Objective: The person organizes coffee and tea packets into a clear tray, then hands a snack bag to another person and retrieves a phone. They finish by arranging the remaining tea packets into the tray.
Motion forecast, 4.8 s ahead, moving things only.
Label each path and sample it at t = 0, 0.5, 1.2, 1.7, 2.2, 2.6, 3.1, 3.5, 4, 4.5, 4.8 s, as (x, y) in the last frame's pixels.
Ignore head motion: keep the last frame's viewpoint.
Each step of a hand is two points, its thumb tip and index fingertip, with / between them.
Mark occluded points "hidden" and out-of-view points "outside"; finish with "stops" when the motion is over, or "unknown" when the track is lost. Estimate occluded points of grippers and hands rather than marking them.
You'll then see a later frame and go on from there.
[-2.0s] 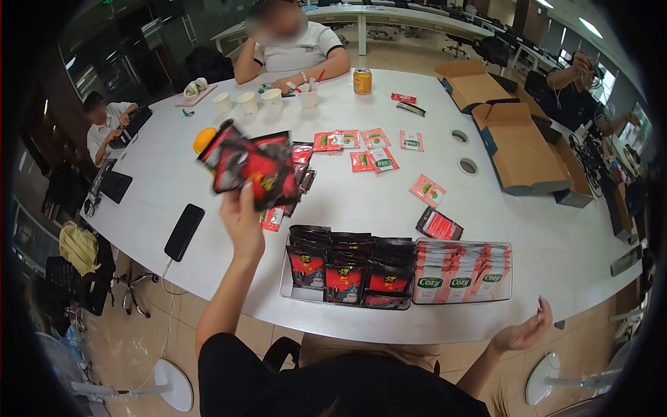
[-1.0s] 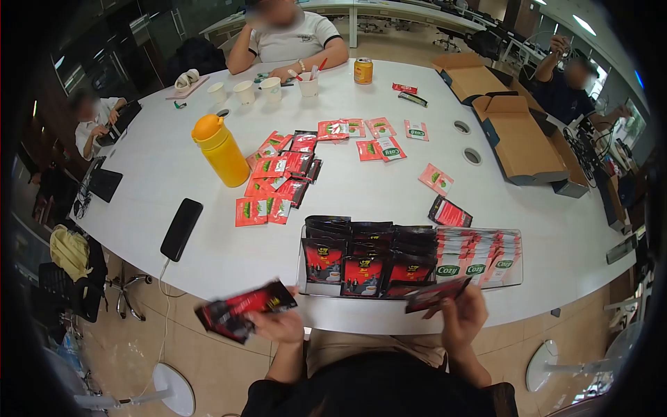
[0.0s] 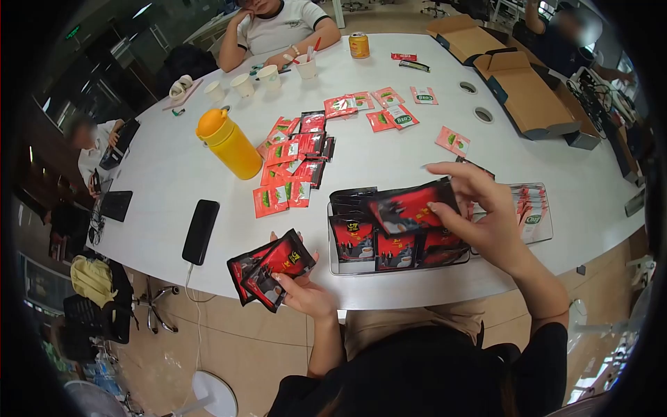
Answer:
bunch of black and red coffee packets: (270, 270) (279, 269) (295, 296) (281, 280) (283, 268) (296, 248) (317, 265) (361, 222) (348, 251) stops
pair of black and red coffee packets: (413, 208) (352, 251) (352, 251) (352, 252) hidden hidden hidden hidden hidden hidden hidden
black and red coffee packet: (278, 270) (286, 272) (306, 285) (348, 192) (354, 249) (354, 251) (350, 262) hidden hidden hidden hidden
left hand: (270, 274)/(263, 246) (270, 283)/(271, 249) (295, 309)/(276, 275) (284, 279)/(263, 262) (291, 268)/(265, 256) (306, 254)/(289, 240) (325, 260)/(309, 254) (311, 261)/(302, 248) outside outside (337, 278)/(299, 222)
right hand: (437, 210)/(430, 169) (364, 246)/(334, 231) (332, 287)/(334, 264) (373, 162)/(374, 157) (357, 249)/(319, 204) (368, 251)/(332, 182) (347, 248)/(321, 231) (358, 215)/(352, 197) (359, 238)/(347, 228) (371, 261)/(311, 206) (368, 263)/(320, 191)

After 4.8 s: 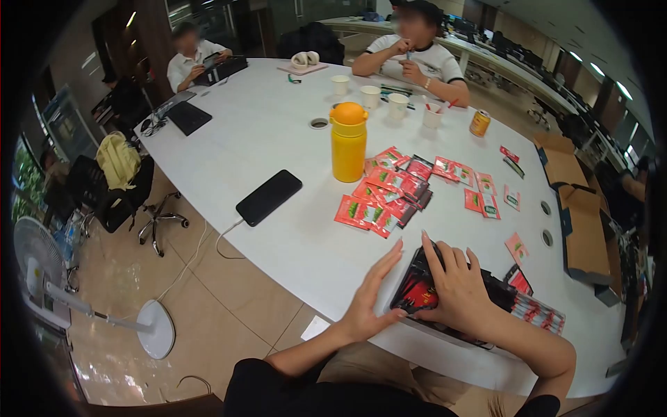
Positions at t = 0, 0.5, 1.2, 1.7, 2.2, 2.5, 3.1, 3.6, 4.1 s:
left hand: (409, 313)/(399, 251) (423, 324)/(422, 275) (424, 324)/(436, 293) (426, 324)/(437, 289) (425, 325)/(439, 296) (426, 326)/(432, 297) (423, 325)/(424, 308) (424, 323)/(417, 312) (425, 322)/(410, 317)
right hand: (421, 313)/(429, 236) (423, 311)/(433, 235) (435, 356)/(437, 343) (432, 340)/(442, 319) (432, 339)/(443, 318) (441, 341)/(449, 324) (444, 336)/(462, 321) (426, 342)/(442, 324) (423, 339)/(452, 312)

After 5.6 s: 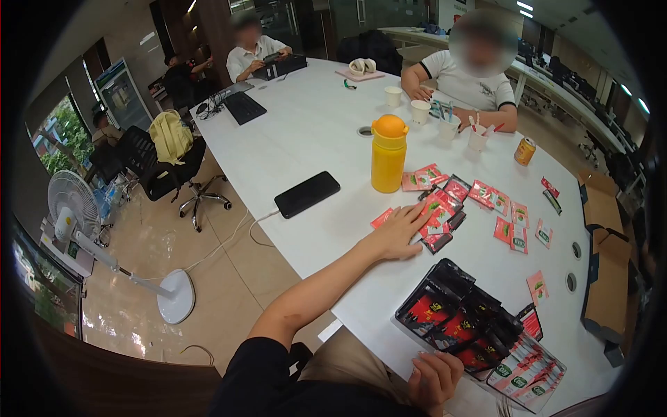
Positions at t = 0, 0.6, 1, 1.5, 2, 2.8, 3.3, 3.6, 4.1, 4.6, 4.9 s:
bunch of pink Cozy tea packets: (422, 214) (429, 202) (404, 181) (419, 196) (445, 204) (489, 239) (449, 335) (451, 331) (472, 363) (489, 369) (563, 372)
pink Cozy tea packet: hidden hidden hidden hidden hidden hidden hidden hidden hidden (462, 367) (492, 347)
left hand: (418, 241)/(430, 208) (417, 208)/(423, 198) (401, 187)/(400, 182) (411, 199)/(411, 189) (424, 213)/(427, 196) (412, 216)/(417, 195) (423, 352)/(463, 316) (428, 344)/(452, 339) (437, 369)/(457, 352) (459, 368)/(466, 354) (492, 350)/(504, 327)
right hand: (419, 367)/(419, 360) (417, 369)/(419, 363) (419, 366)/(422, 361) (429, 373)/(432, 369) (447, 233)/(451, 172) (494, 248)/(498, 235) (451, 350)/(451, 327) (453, 356)/(472, 319) (485, 375)/(489, 362) (519, 383)/(532, 374) (567, 382)/(571, 376)

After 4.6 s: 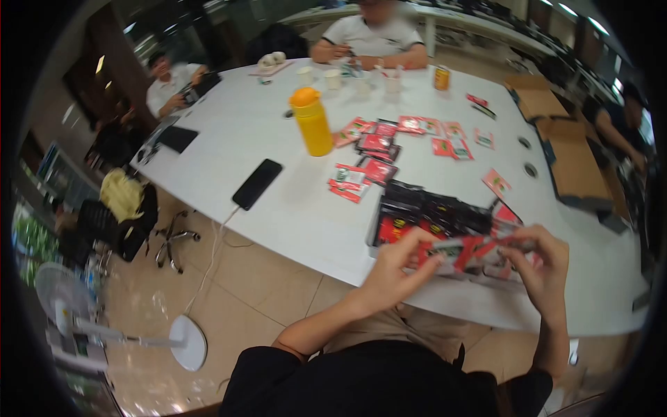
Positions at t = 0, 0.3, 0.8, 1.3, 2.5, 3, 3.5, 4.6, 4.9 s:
bunch of pink Cozy tea packets: (469, 251) (552, 234) (540, 255) (535, 261) (520, 269) stops
pink Cozy tea packet: (438, 253) (456, 227) (512, 255) (515, 263) (495, 260) stops
left hand: (438, 258)/(437, 243) (461, 231)/(459, 206) (513, 254)/(516, 242) (506, 256)/(510, 248) (517, 250)/(519, 261) (398, 386)/(424, 401) (383, 231)/(375, 204) (387, 177)/(393, 138) (383, 161)/(392, 137)
right hand: (504, 251)/(511, 235) (561, 240)/(562, 234) (545, 257)/(546, 248) (540, 271)/(544, 257) (527, 278)/(530, 274) (533, 278)/(546, 269) (543, 271)/(570, 261) (542, 214)/(546, 200) (562, 245)/(570, 239)

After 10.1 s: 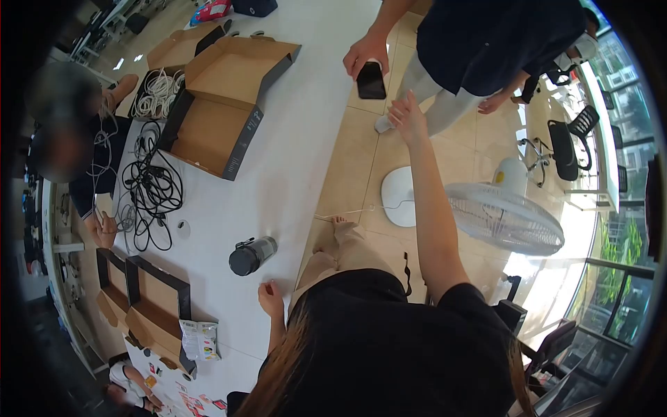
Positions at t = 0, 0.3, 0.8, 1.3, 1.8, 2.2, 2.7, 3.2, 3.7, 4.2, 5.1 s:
black smartphone: (370, 80) (370, 80) (330, 96) (302, 92) (300, 92) (300, 92) (308, 103) stops
left hand: (272, 281)/(272, 285) (272, 281)/(269, 286) (283, 279)/(255, 292) (285, 284)/(259, 298) (286, 284)/(259, 293) (288, 278)/(255, 291) outside/(201, 409) unknown
right hand: (403, 95)/(394, 100) (343, 105)/(350, 112) (333, 116)/(342, 105) (299, 109)/(320, 91) (300, 105)/(316, 86) (300, 104)/(316, 86) (314, 129)/(327, 118) (280, 311)/(290, 306) (277, 321)/(284, 315) (281, 324)/(291, 317) (314, 382)/(320, 373)

